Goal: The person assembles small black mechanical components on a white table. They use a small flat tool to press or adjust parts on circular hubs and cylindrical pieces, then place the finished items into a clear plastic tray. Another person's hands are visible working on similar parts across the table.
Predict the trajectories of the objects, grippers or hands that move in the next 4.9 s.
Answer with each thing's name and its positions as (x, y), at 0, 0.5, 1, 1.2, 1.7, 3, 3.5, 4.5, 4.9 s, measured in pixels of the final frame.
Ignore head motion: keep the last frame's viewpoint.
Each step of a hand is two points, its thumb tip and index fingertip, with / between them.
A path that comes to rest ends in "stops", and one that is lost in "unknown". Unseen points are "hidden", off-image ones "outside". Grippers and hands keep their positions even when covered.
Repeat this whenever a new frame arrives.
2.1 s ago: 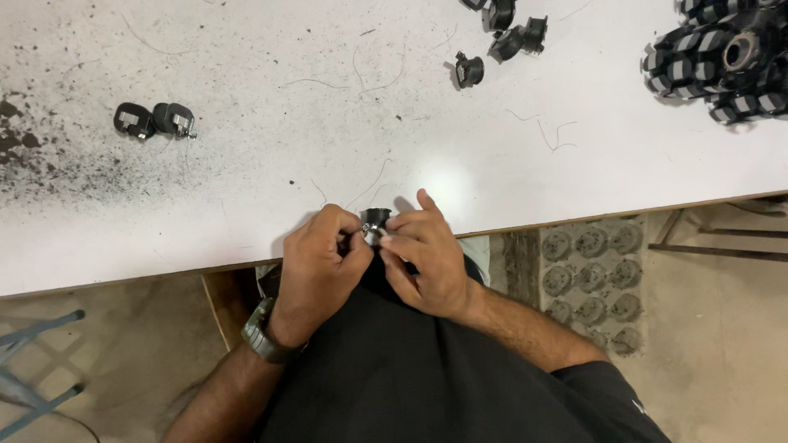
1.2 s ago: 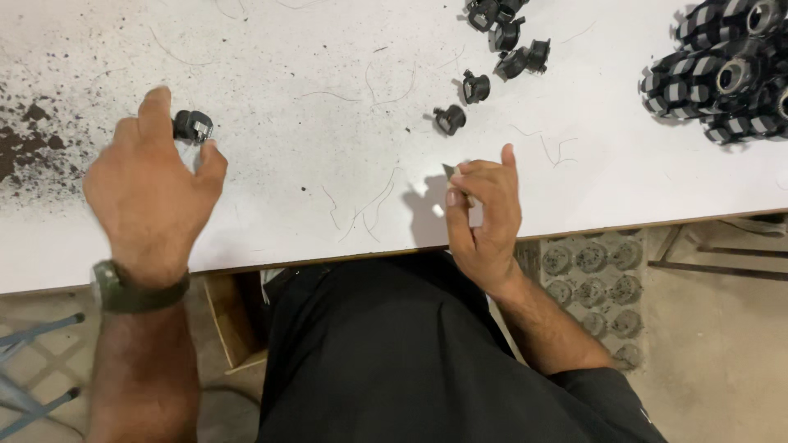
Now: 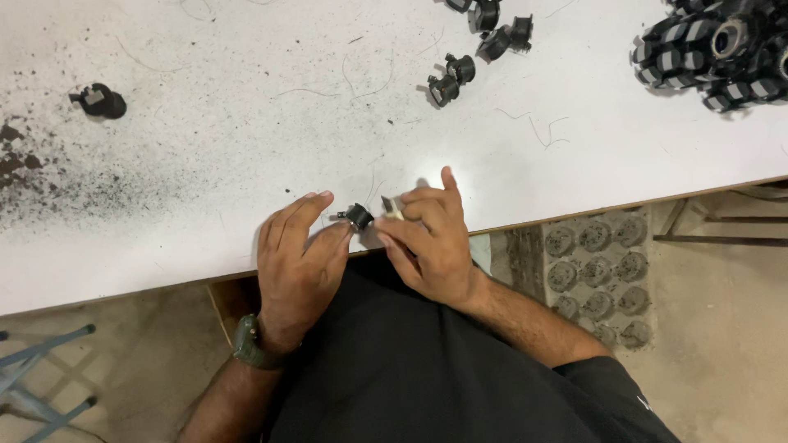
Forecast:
small flat blade tool: (390, 208) (363, 234) (355, 235) (360, 239) (363, 241) (371, 187) (375, 190) (365, 241) (364, 225)
left hand: (346, 232)/(343, 225) (339, 232)/(335, 232) (338, 232)/(333, 231) (337, 235)/(331, 233) (342, 229)/(335, 230) (331, 223)/(323, 203) (335, 227)/(333, 224) (342, 235)/(332, 236) (344, 235)/(337, 232)
right hand: (381, 233)/(379, 221) (365, 244)/(363, 235) (361, 250)/(363, 245) (361, 247)/(361, 241) (360, 244)/(360, 240) (353, 236)/(361, 202) (360, 234)/(368, 203) (363, 248)/(362, 240) (371, 238)/(367, 230)

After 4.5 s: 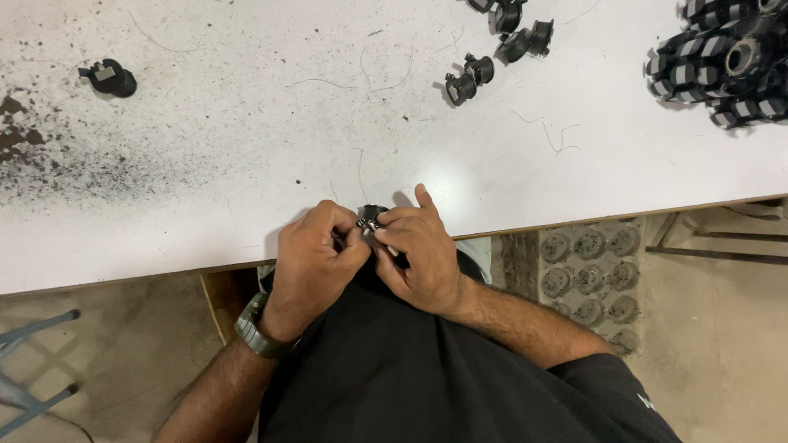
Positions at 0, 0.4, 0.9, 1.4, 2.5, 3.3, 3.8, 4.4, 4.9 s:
small flat blade tool: (380, 236) (380, 220) (423, 167) (399, 185) (380, 222) (371, 228) (393, 219) (401, 184) (403, 186)
small black cylindrical coil: (371, 219) (379, 206) (457, 105) stops
small black cylindrical coil: (110, 79) (110, 79) (122, 77) (374, 208) (369, 205) (364, 207) (366, 207) (379, 207) (381, 208)
left hand: (358, 229)/(348, 230) (359, 229)/(354, 226) (148, 76)/(104, 65) (386, 230)/(361, 186) (357, 222)/(355, 222) (355, 223)/(353, 218) (338, 214)/(336, 203) (359, 227)/(349, 204) (358, 219)/(356, 215)
right hand: (377, 243)/(379, 235) (385, 233)/(384, 225) (432, 191)/(423, 183) (381, 238)/(386, 195) (382, 234)/(382, 224) (377, 239)/(378, 239) (385, 231)/(377, 228) (376, 226)/(390, 200) (376, 226)/(394, 199)

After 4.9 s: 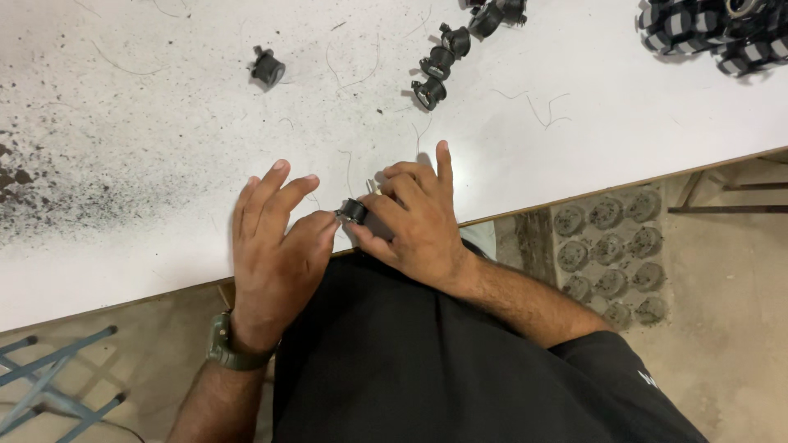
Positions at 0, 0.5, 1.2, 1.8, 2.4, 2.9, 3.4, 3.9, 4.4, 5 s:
small flat blade tool: (374, 186) (373, 187) (374, 190) (361, 232) (368, 220) (377, 215) (400, 166) (384, 169) (383, 165) (362, 203)
small black cylindrical coil: (352, 212) (353, 212) (353, 215) (358, 214) (372, 205) (377, 202) (419, 109) stops
small black cylindrical coil: (267, 68) (267, 68) (267, 68) (267, 68) (267, 68) (267, 68) (286, 47) (353, 190) (356, 193) (353, 187)
left hand: (330, 225)/(327, 221) (331, 216)/(331, 216) (335, 220)/(329, 215) (336, 227)/(329, 221) (352, 224)/(346, 217) (358, 218)/(354, 211) (301, 66)/(268, 33) (364, 232)/(348, 210) (341, 213)/(337, 206) (342, 211)/(338, 209)
right hand: (352, 229)/(366, 201) (355, 231)/(365, 200) (356, 231)/(365, 203) (364, 242)/(360, 235) (377, 228)/(372, 226) (380, 226)/(377, 224) (415, 190)/(394, 184) (374, 221)/(373, 182) (363, 218)/(374, 182) (368, 215)/(368, 205)

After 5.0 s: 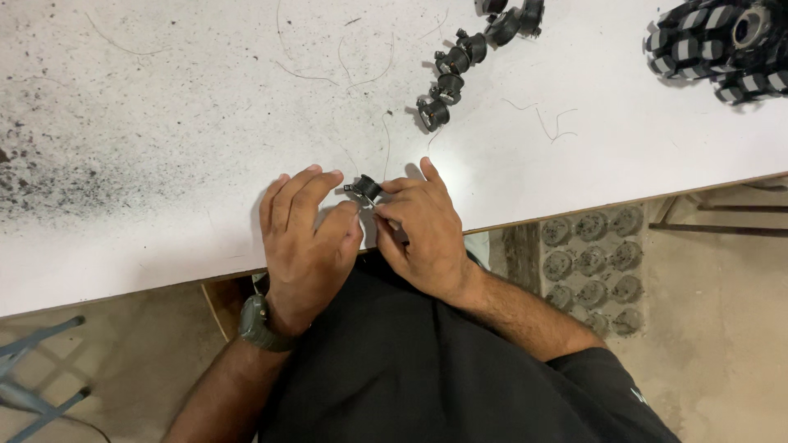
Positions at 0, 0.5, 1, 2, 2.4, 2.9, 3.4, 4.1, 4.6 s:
small flat blade tool: (374, 207) (377, 209) (368, 214) (395, 170) (390, 178) (393, 178) (391, 181) (376, 223) (454, 155)
small black cylindrical coil: (366, 190) (367, 191) (362, 196) (370, 195) (371, 204) (370, 206) (369, 206) (376, 206) (436, 125)
left hand: (353, 213)/(350, 211) (352, 205)/(350, 203) (347, 214)/(348, 207) (346, 207)/(345, 201) (362, 216)/(363, 206) (354, 215)/(348, 213) (349, 218)/(343, 219) (355, 223)/(347, 221) (236, 172)/(197, 155)
right hand: (379, 219)/(382, 210) (380, 223)/(380, 215) (375, 224)/(372, 224) (373, 215)/(387, 186) (373, 223)/(380, 191) (379, 227)/(384, 193) (376, 225)/(383, 197) (378, 234)/(377, 228) (453, 171)/(451, 160)

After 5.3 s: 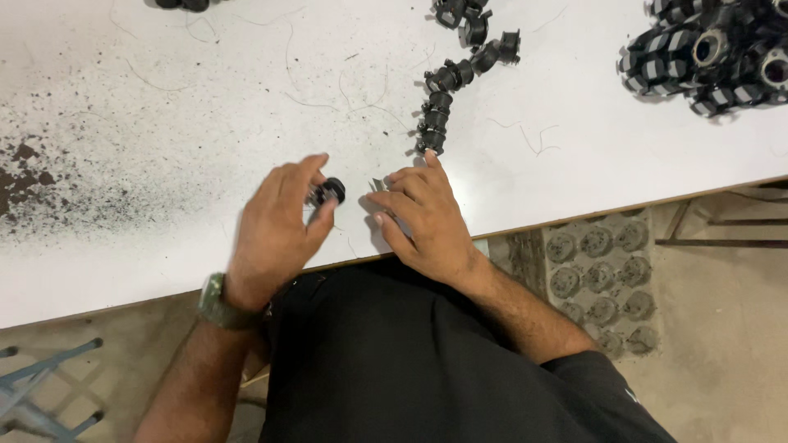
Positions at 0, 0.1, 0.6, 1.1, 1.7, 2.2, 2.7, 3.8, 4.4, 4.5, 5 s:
small flat blade tool: (378, 186) (371, 188) (385, 202) (387, 200) (387, 199) (388, 198) (388, 199) (370, 231) (371, 228) (370, 228) (363, 233)
small black cylindrical coil: (329, 192) (344, 217) (365, 224) (368, 219) (369, 218) (370, 217) (373, 217) (362, 215) (364, 212) (363, 213) (355, 218)
left hand: (331, 202)/(321, 157) (343, 230)/(343, 187) (350, 241)/(346, 232) (347, 242)/(349, 231) (358, 233)/(355, 224) (355, 236)/(354, 223) (359, 229)/(363, 214) (349, 233)/(347, 231) (349, 227)/(347, 223) (347, 230)/(346, 224) (345, 235)/(345, 228)
right hand: (383, 217)/(371, 200) (370, 238)/(366, 203) (371, 243)/(379, 219) (370, 238)/(381, 215) (369, 235)/(382, 213) (369, 235)/(383, 213) (372, 238)/(384, 215) (376, 243)/(375, 234) (375, 241)/(376, 236) (376, 241)/(375, 234) (371, 244)/(365, 240)

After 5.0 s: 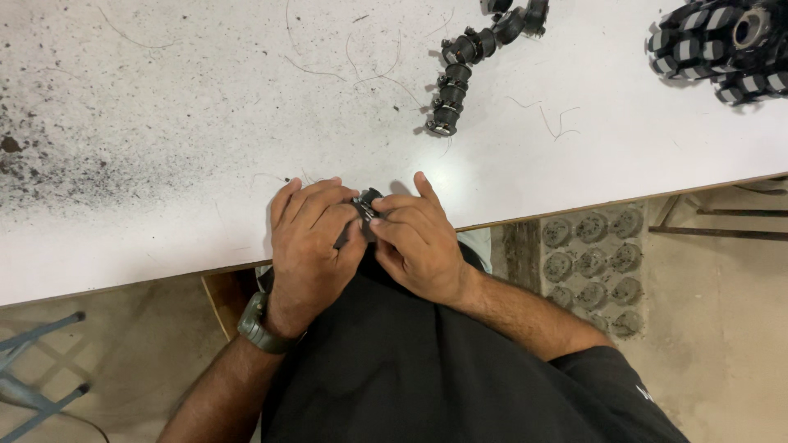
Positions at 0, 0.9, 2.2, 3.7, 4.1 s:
small flat blade tool: (373, 219) (398, 179) (380, 232) (599, 116) (467, 89)
left hand: (354, 221)/(355, 214) (353, 215)/(351, 209) (352, 232)/(348, 233) outside (403, 191)/(389, 119)
right hand: (381, 231)/(377, 228) (376, 221)/(391, 193) (378, 243)/(381, 236) (600, 123)/(603, 125) (469, 104)/(474, 94)

